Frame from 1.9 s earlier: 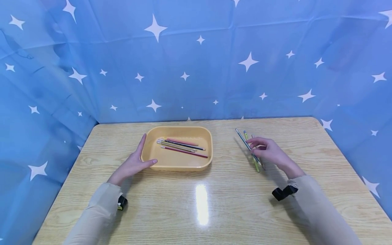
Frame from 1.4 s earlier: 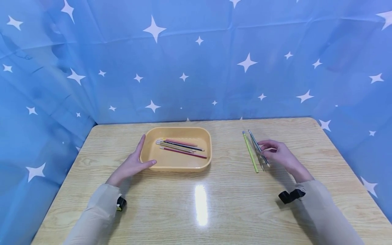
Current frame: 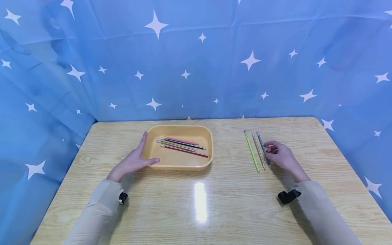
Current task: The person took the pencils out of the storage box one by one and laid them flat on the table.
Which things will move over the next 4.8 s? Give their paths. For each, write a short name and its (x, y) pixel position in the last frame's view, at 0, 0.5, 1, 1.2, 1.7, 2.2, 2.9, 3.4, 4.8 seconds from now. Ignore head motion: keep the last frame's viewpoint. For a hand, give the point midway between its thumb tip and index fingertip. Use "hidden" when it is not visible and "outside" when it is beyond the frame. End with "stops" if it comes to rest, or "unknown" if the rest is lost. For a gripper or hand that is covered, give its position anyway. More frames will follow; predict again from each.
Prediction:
right hand: (269, 149) (271, 139) (247, 136) (239, 135) (220, 132) (201, 140) (188, 146) (186, 148) (188, 153)

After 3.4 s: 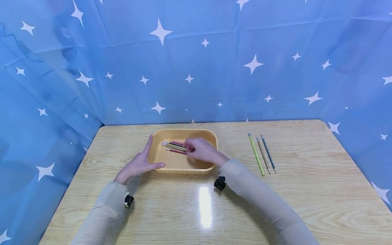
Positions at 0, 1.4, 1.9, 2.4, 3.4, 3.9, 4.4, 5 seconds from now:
dark red pencil: (187, 154) (188, 156) (187, 154) (188, 150) (201, 142) (217, 143) (231, 146) (246, 152)
right hand: (190, 151) (191, 156) (189, 154) (188, 149) (202, 138) (219, 138) (233, 141) (249, 146)

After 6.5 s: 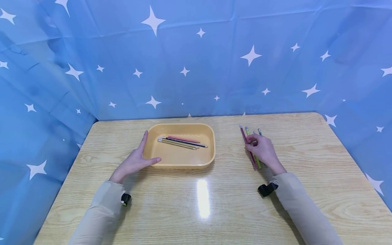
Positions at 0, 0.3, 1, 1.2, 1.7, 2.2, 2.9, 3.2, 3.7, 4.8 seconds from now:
right hand: (251, 142) (251, 142) (246, 140) (241, 140) (228, 141) (220, 138) (205, 140) (201, 142) (194, 145) (184, 147)

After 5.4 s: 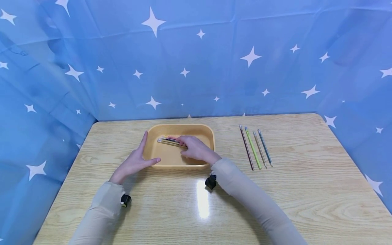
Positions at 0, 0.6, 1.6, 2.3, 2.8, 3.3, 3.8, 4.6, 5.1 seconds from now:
yellow pencil with eraser: (176, 144) (176, 147) (179, 150) (178, 149) (183, 147) (195, 143) (208, 143) (235, 147) (250, 148)
right hand: (183, 148) (185, 150) (186, 152) (184, 151) (189, 147) (200, 144) (214, 143) (242, 145) (257, 146)

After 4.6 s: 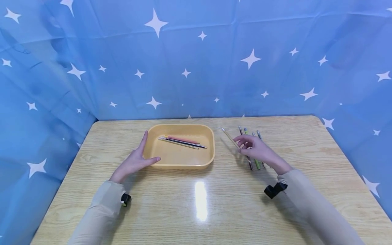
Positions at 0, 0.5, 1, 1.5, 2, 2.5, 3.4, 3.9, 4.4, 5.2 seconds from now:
yellow pencil with eraser: (236, 145) (252, 146) (265, 144) (270, 147) stops
right hand: (242, 146) (256, 147) (270, 144) (275, 146) (275, 148) (275, 147) (251, 141) (237, 141) (223, 137) (203, 141)

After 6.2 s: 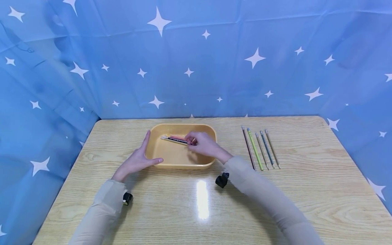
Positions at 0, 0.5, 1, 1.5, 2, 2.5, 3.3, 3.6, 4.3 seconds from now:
yellow pencil with eraser: (181, 142) (181, 142) (180, 144) (181, 149) (181, 150) (180, 150) (187, 145) (192, 149) (213, 149)
right hand: (191, 145) (186, 144) (186, 147) (187, 149) (186, 150) (182, 149) (191, 146) (196, 149) (217, 149)

